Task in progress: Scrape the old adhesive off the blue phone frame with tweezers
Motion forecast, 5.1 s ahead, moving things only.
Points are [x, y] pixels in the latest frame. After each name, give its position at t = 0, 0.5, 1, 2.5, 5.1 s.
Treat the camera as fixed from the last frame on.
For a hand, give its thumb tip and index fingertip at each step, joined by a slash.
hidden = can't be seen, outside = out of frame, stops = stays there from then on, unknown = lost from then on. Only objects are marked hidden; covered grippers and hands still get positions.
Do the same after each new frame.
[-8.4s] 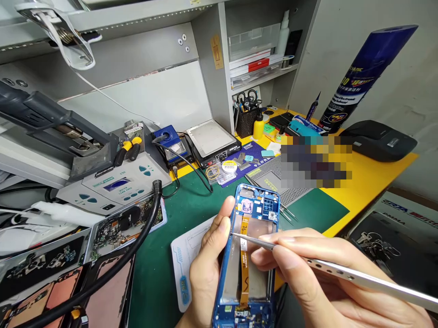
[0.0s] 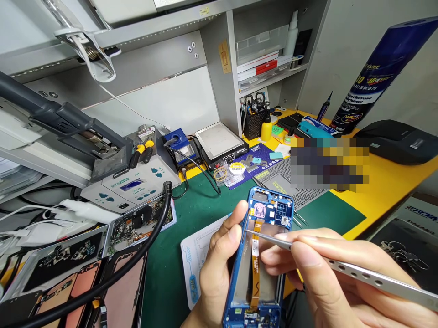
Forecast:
left hand: [236, 228]/[239, 208] [240, 217]/[252, 200] [243, 219]/[259, 200] [245, 221]/[258, 204] [243, 228]/[251, 208]

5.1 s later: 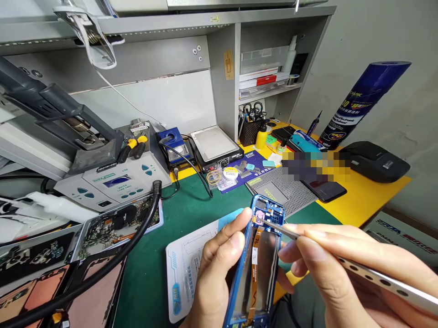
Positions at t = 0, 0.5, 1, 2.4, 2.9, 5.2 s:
perforated metal tweezers: hidden [363, 274] hidden hidden [356, 247] [366, 250]
left hand: [236, 233]/[244, 214] [242, 233]/[246, 213] [237, 233]/[241, 210] [242, 235]/[243, 212] [246, 236]/[249, 210] [249, 226]/[247, 208]

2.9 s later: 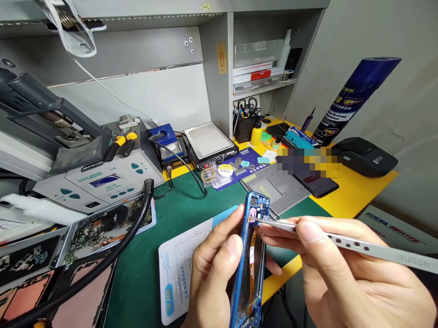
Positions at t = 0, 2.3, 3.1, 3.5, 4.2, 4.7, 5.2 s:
blue phone frame: [250, 263] [249, 259] [244, 262] [247, 270] [253, 285] stops
perforated metal tweezers: [349, 243] [359, 246] [366, 223] [360, 229] [353, 258] [340, 266] [336, 270]
left hand: [239, 234]/[242, 208] [243, 225]/[241, 206] [234, 217]/[252, 203] [240, 221]/[298, 246] [245, 232]/[272, 221] [246, 232]/[270, 217] [248, 233]/[268, 218]
right hand: [294, 224]/[293, 231] [287, 223]/[290, 226] [305, 205]/[303, 206] [308, 217]/[316, 207] [291, 242]/[289, 233] [294, 245]/[282, 240] [297, 242]/[291, 243]

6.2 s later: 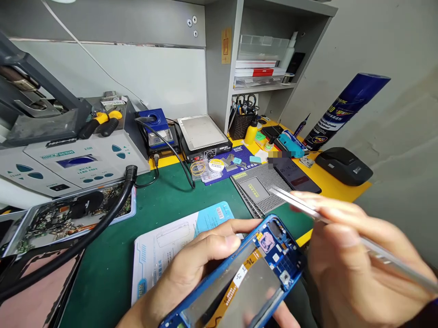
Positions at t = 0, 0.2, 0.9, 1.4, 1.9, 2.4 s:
blue phone frame: [236, 282] [232, 290] [230, 301] [227, 310] [223, 311] [221, 310]
perforated metal tweezers: [359, 241] [385, 196] [285, 228] [276, 230] [274, 231] [279, 239]
left hand: [235, 232]/[269, 229] [238, 236]/[275, 250] [236, 235]/[262, 256] [239, 244]/[268, 301] [237, 245]/[267, 290] [249, 248]/[297, 274]
right hand: [333, 224]/[334, 215] [346, 187]/[321, 187] [261, 238]/[265, 257] [249, 243]/[259, 258] [249, 242]/[248, 251] [248, 249]/[246, 254]

